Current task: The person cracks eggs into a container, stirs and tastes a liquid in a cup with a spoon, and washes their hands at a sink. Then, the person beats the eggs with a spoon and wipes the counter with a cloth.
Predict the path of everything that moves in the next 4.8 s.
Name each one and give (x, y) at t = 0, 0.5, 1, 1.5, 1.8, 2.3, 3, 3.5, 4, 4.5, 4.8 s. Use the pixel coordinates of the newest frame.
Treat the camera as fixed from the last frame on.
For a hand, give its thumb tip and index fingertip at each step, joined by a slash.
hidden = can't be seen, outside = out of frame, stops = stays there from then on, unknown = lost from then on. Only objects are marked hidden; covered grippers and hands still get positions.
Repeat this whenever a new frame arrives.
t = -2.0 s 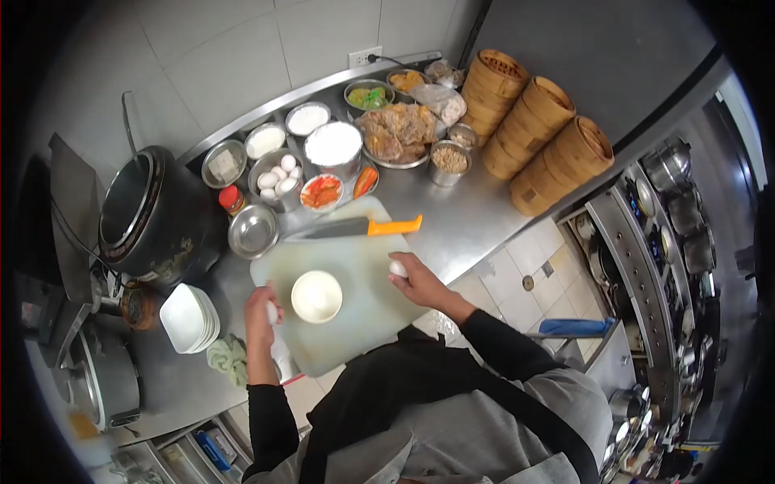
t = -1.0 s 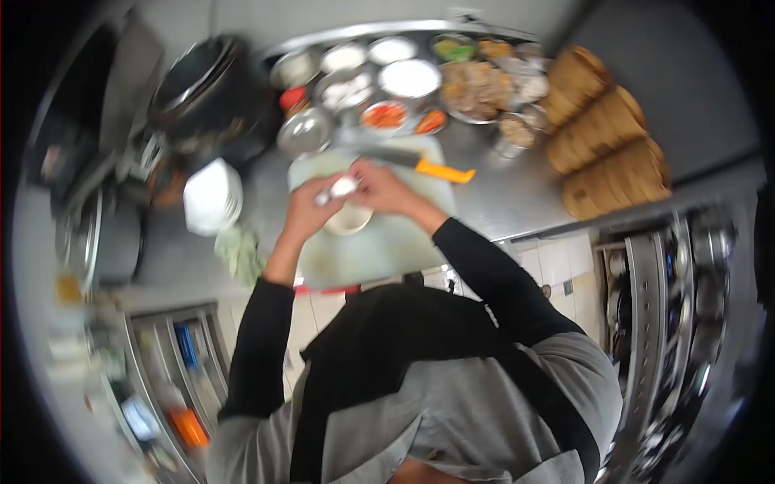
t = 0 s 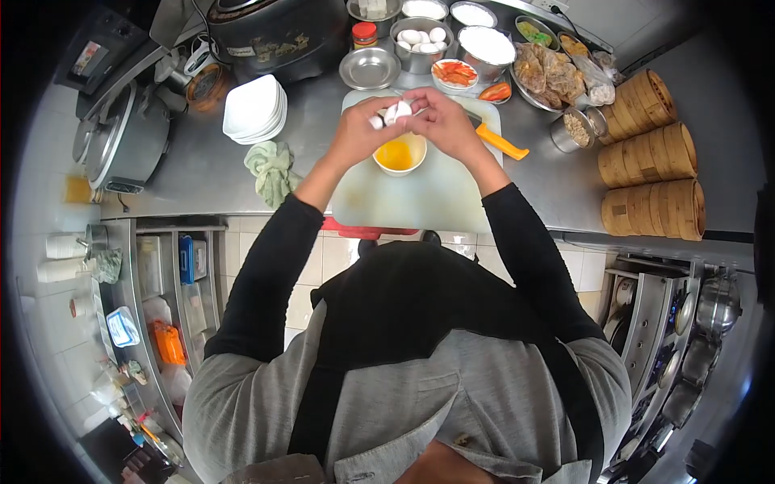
white egg: (397, 113) (414, 109) (365, 113) (402, 133) (377, 125) (374, 133) hidden hidden hidden hidden hidden
white egg: (377, 122) (415, 147) (468, 162) (430, 137) (402, 124) (403, 129) (504, 161) (520, 280) hidden hidden hidden
white egg: hidden hidden hidden hidden hidden hidden hidden hidden hidden (429, 18) (465, 95)
left hand: (400, 126)/(399, 106) (403, 110)/(419, 110) (349, 98)/(370, 96) (422, 142)/(435, 120) (400, 138)/(402, 118) (394, 143)/(398, 124) (528, 172)/(534, 148) (412, 87)/(404, 86) (443, 41)/(423, 27) (444, 27)/(429, 17) (479, 103)/(472, 87)
right hand: (405, 119)/(408, 101) (434, 139)/(422, 139) (455, 167)/(466, 148) (428, 131)/(419, 121) (407, 136)/(412, 118) (417, 140)/(407, 118) (518, 136)/(504, 126) (533, 278)/(524, 272) (526, 270)/(511, 276) (569, 259)/(565, 260) (461, 116)/(472, 83)

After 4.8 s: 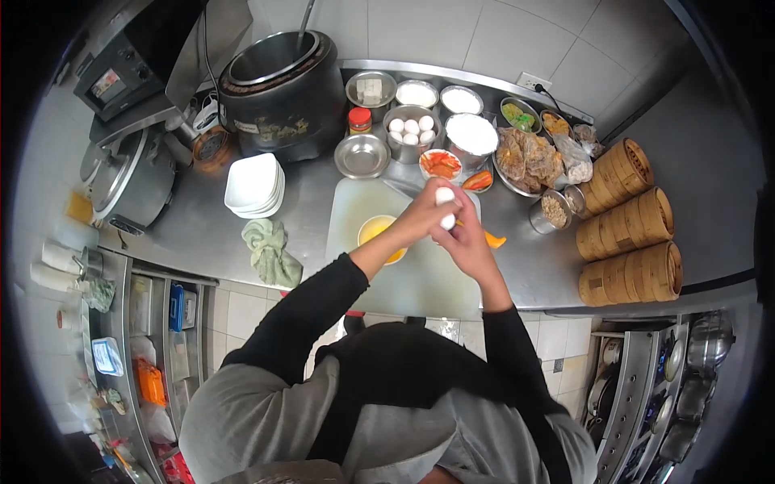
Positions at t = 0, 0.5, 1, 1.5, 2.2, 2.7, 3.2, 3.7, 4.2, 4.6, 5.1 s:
white egg: (447, 220) (431, 249) (404, 221) (388, 230) (443, 236) (517, 330) hidden hidden hidden hidden hidden
white egg: (444, 196) (343, 223) (382, 217) (367, 230) (340, 228) (350, 236) (445, 236) (437, 253) (384, 230) (382, 232) (386, 214)
left hand: (456, 205)/(451, 188) (340, 198)/(349, 209) (400, 232)/(409, 209) (381, 242)/(383, 225) (339, 197)/(357, 206) (347, 236)/(354, 224) (446, 250)/(433, 219) (397, 248)/(404, 221) (381, 241)/(386, 222) (376, 242)/(383, 223) (378, 228)/(383, 205)
right hand: (437, 223)/(449, 190) (424, 255)/(429, 234) (404, 224)/(402, 206) (396, 242)/(394, 224) (454, 229)/(435, 228) (523, 334)/(517, 334) (437, 251)/(445, 224) (425, 261)/(427, 241) (388, 232)/(385, 224) (393, 242)/(390, 224) (401, 224)/(391, 200)

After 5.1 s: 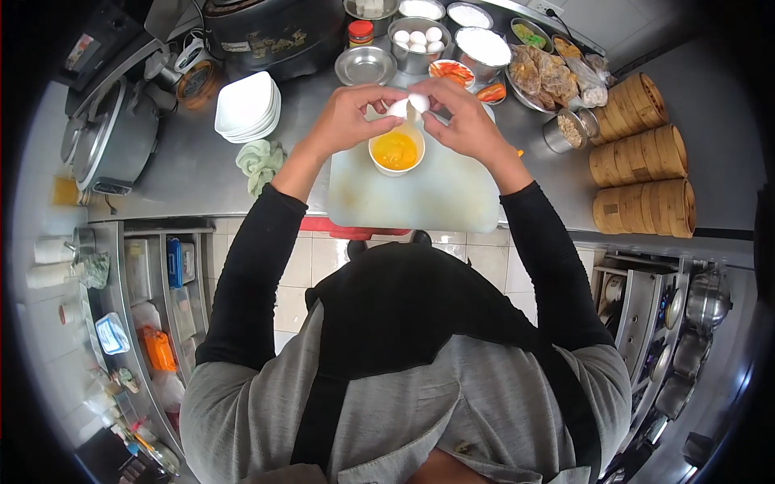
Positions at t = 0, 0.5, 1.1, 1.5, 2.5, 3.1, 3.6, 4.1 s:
white egg: (408, 106) (507, 203) (519, 296) hidden hidden hidden hidden hidden
white egg: hidden hidden hidden hidden hidden (453, 153) (397, 131) (402, 129)
left hand: (398, 122)/(404, 97) (461, 179)/(463, 173) (463, 202)/(456, 201) (316, 336)/(302, 307) (340, 142)/(352, 141) (381, 146)/(376, 126) (400, 145)/(395, 123) (396, 143)/(397, 118)
right hand: (426, 117)/(415, 90) (523, 203)/(507, 193) (526, 290)/(516, 289) (543, 232)/(545, 234) (476, 102)/(470, 93) (449, 164)/(439, 142) (407, 140)/(402, 122) (420, 133)/(406, 116)

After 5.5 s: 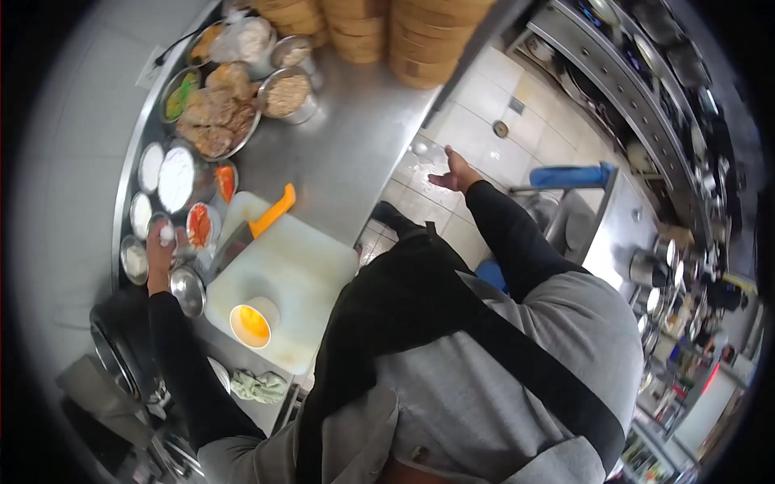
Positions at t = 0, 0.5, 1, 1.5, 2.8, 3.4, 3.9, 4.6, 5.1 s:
white egg: hidden (222, 302) (268, 295) (223, 346) (216, 339) (443, 198) hidden hidden hidden
white egg: (166, 235) (200, 304) (267, 402) (225, 362) (229, 359) (251, 311) (266, 284) (233, 340) (236, 339)
left hand: (170, 238)/(164, 223) (208, 305)/(187, 301) (250, 405)/(251, 396) (235, 352)/(214, 341) (215, 354)/(215, 350) (242, 316)/(242, 300) (263, 287)/(259, 278) (246, 352)/(224, 340) (244, 342)/(230, 335)
right hand: (440, 161)/(446, 150) (228, 317)/(205, 297) (278, 301)/(258, 298) (227, 349)/(218, 334) (222, 344)/(213, 338) (439, 200)/(438, 200) (272, 296)/(248, 282) (240, 350)/(229, 333) (244, 340)/(231, 334)

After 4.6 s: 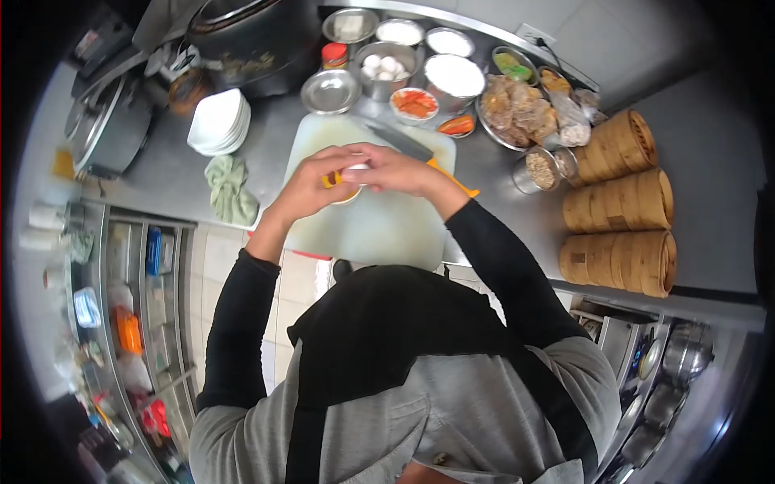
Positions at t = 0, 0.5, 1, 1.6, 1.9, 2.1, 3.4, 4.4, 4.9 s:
light green cloth: (230, 190) (230, 190) (230, 190) (230, 190) (230, 190) (230, 190) (230, 190) (230, 190) (250, 178)
white egg: (357, 168) (337, 166) (336, 160) (335, 165) (336, 166) (336, 163) (385, 175) hidden hidden
left hand: (351, 186)/(362, 158) (333, 176)/(338, 157) (325, 171)/(328, 154) (328, 171)/(328, 162) (326, 171)/(326, 165) (324, 168)/(326, 162) (370, 168)/(382, 161) (277, 271)/(261, 256) (259, 191)/(261, 179)
right hand: (349, 179)/(347, 158) (342, 177)/(345, 161) (345, 169)/(340, 153) (338, 169)/(334, 160) (338, 172)/(335, 162) (342, 171)/(335, 160) (396, 182)/(394, 168) (502, 286)/(499, 283) (359, 185)/(367, 188)

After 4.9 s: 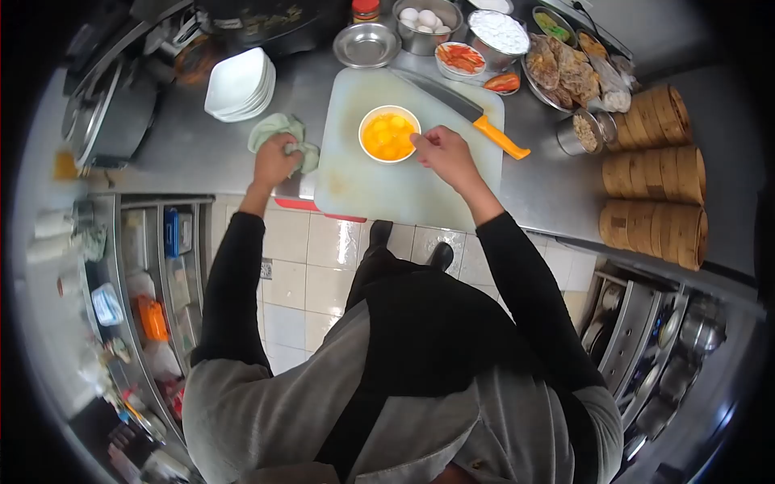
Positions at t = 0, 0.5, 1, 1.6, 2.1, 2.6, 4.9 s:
white paper cup: (389, 134) (440, 155) (536, 367) (508, 445) stops
light green cloth: (283, 140) (311, 106) hidden hidden hidden hidden hidden
left hand: (294, 154)/(295, 140) (321, 119)/(315, 95) (515, 251)/(539, 237) (520, 340)/(540, 338) (523, 290)/(536, 288) (557, 303)/(558, 300) (563, 317)/(559, 315)
right hand: (418, 142)/(423, 146) (466, 172)/(468, 177) (527, 386)/(526, 383) (500, 455)/(493, 450) (483, 476)/(482, 477) outside outside

